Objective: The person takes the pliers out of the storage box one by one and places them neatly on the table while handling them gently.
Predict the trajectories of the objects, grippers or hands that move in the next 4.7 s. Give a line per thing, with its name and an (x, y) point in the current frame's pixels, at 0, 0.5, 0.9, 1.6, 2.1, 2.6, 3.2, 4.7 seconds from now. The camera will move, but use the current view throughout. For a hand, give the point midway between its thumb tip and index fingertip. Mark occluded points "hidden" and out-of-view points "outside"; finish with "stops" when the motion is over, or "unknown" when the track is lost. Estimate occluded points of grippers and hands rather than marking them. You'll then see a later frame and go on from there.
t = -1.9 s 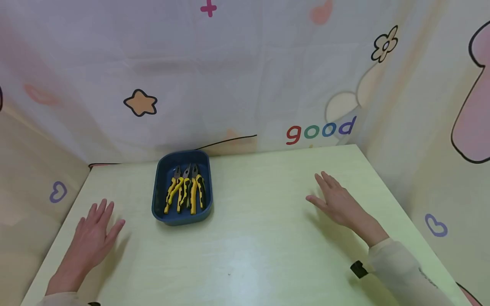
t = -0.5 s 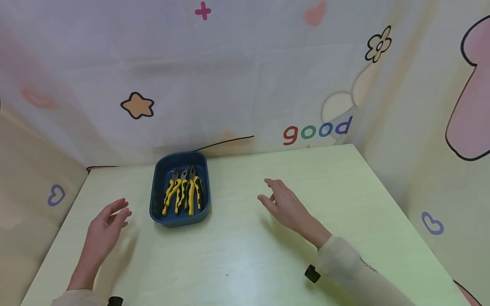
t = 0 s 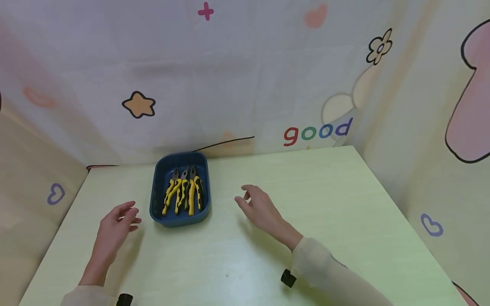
blue plastic storage box: (180, 189) (180, 189) (180, 189) (181, 189) (181, 189) (181, 189) (185, 192) (204, 205)
yellow and black needle-nose pliers: (183, 184) (183, 184) (183, 184) (183, 184) (184, 185) (184, 185) (187, 189) (204, 201)
left hand: (145, 201) (154, 201) (159, 202) (163, 202) (163, 204) (163, 204) (167, 208) (186, 216)
right hand: (242, 191) (229, 193) (220, 195) (211, 194) (211, 196) (212, 197) (216, 199) (235, 217)

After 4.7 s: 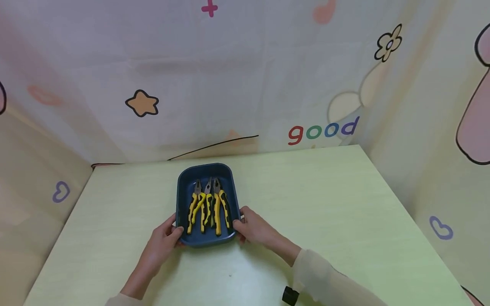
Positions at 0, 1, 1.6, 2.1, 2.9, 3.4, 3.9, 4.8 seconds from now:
blue plastic storage box: (207, 205) (216, 212) (223, 216) (230, 220) (238, 222) (242, 224) stops
yellow and black needle-nose pliers: (207, 201) (215, 207) (221, 210) (228, 214) (236, 216) stops
left hand: (189, 215) (197, 221) (204, 226) (210, 229) (220, 232) (225, 239) (223, 236) (221, 231)
right hand: (238, 217) (247, 225) (254, 230) (260, 235) (268, 238) (273, 240) (273, 234) (262, 211)

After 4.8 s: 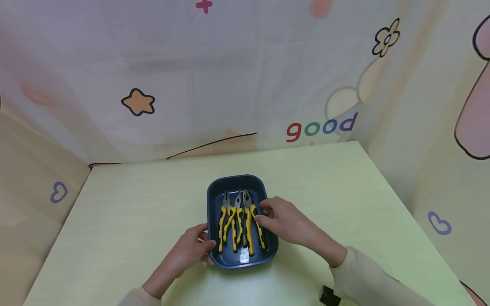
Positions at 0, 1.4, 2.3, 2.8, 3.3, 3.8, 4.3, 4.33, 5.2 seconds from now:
yellow and black needle-nose pliers: (237, 216) (237, 216) (237, 213) (237, 213) (237, 218) (239, 220) (240, 215) (241, 214) (250, 207)
right hand: (260, 209) (235, 221) (233, 220) (233, 217) (236, 218) (238, 218) (243, 214) (244, 215) (254, 210)

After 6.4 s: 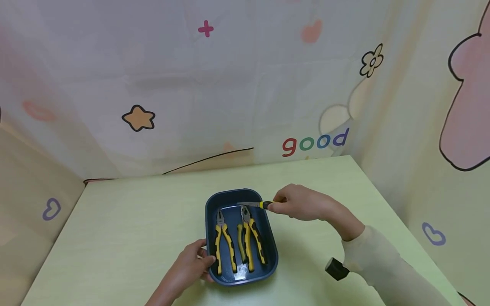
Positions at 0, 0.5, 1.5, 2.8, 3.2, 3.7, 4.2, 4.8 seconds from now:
yellow and black needle-nose pliers: (271, 205) (287, 199) (320, 183) (352, 161) (355, 163) (354, 167) (351, 168) (348, 171)
right hand: (272, 208) (288, 203) (318, 189) (348, 168) (349, 168) (350, 174) (348, 175) (345, 176)

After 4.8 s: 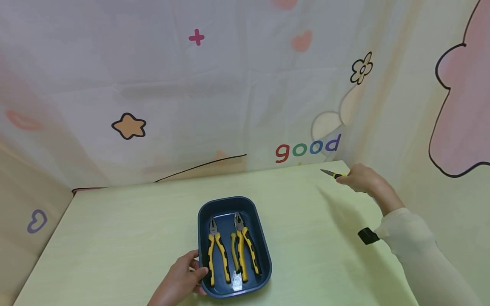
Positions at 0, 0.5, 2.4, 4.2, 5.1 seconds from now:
yellow and black needle-nose pliers: (341, 178) (340, 180) (336, 184) hidden (333, 189)

